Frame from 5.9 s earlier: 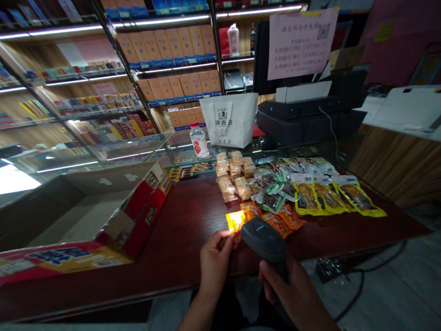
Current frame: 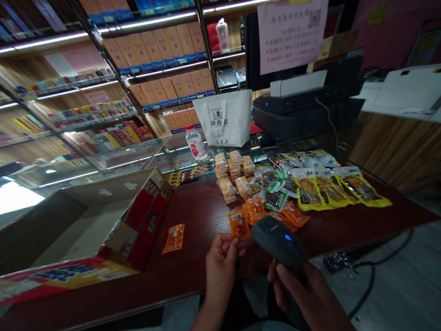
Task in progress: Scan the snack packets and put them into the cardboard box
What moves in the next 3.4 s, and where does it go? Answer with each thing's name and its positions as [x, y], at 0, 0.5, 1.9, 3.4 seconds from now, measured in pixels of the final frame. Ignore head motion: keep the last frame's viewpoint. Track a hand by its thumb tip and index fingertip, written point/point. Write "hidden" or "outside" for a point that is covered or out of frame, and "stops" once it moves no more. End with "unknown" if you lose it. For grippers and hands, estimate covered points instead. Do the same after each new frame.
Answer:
black handheld barcode scanner: [279, 243] [279, 244] [299, 238] [280, 248]
orange snack packet: [174, 238] [174, 238] [177, 238] [224, 221]
left hand: [242, 237]/[235, 242] [244, 236]/[240, 239] [178, 240]/[170, 243] [225, 232]/[222, 239]
right hand: [276, 262]/[270, 280] [276, 265]/[272, 282] [295, 256]/[284, 263] [280, 269]/[275, 294]

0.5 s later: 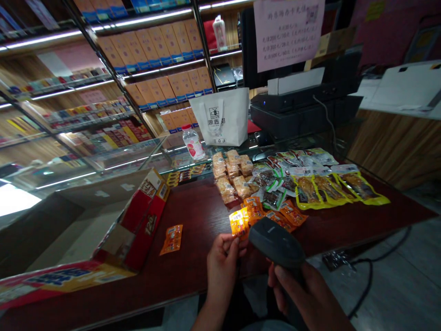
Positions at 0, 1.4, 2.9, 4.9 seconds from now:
black handheld barcode scanner: [277, 245] [297, 238] [278, 249] hidden
orange snack packet: [172, 239] [174, 240] [222, 222] [235, 221]
left hand: [241, 237]/[238, 240] [175, 241]/[167, 245] [223, 233]/[219, 240] [136, 208]/[139, 207]
right hand: [274, 266]/[270, 283] [293, 257]/[282, 263] [278, 271]/[272, 296] unknown

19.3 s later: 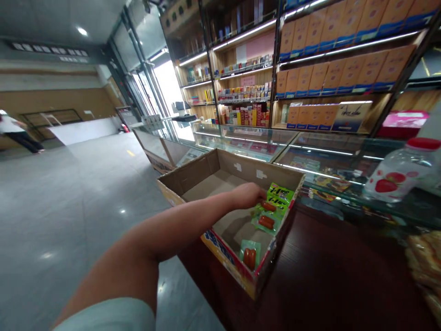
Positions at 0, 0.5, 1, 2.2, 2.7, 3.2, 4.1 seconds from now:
green mini sausage packet: [269, 207] [333, 228] outside hidden hidden hidden outside
left hand: [262, 201]/[264, 206] [307, 217]/[295, 224] outside unknown

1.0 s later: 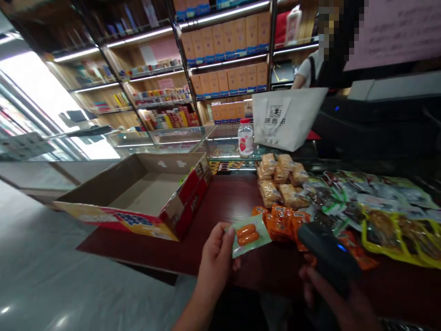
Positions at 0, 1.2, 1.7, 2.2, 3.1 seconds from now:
black handheld barcode scanner: [329, 253] [329, 252] [320, 257] [341, 248] [306, 266]
green mini sausage packet: [249, 234] [285, 267] [289, 304] [280, 257] [264, 232]
left hand: [236, 228]/[236, 237] [263, 273]/[277, 280] [285, 276]/[282, 275] [272, 256]/[266, 259] [257, 244]/[256, 241]
right hand: [305, 271]/[299, 274] [308, 267]/[306, 263] [302, 282]/[301, 270] [320, 264]/[317, 259] [301, 289]/[290, 298]

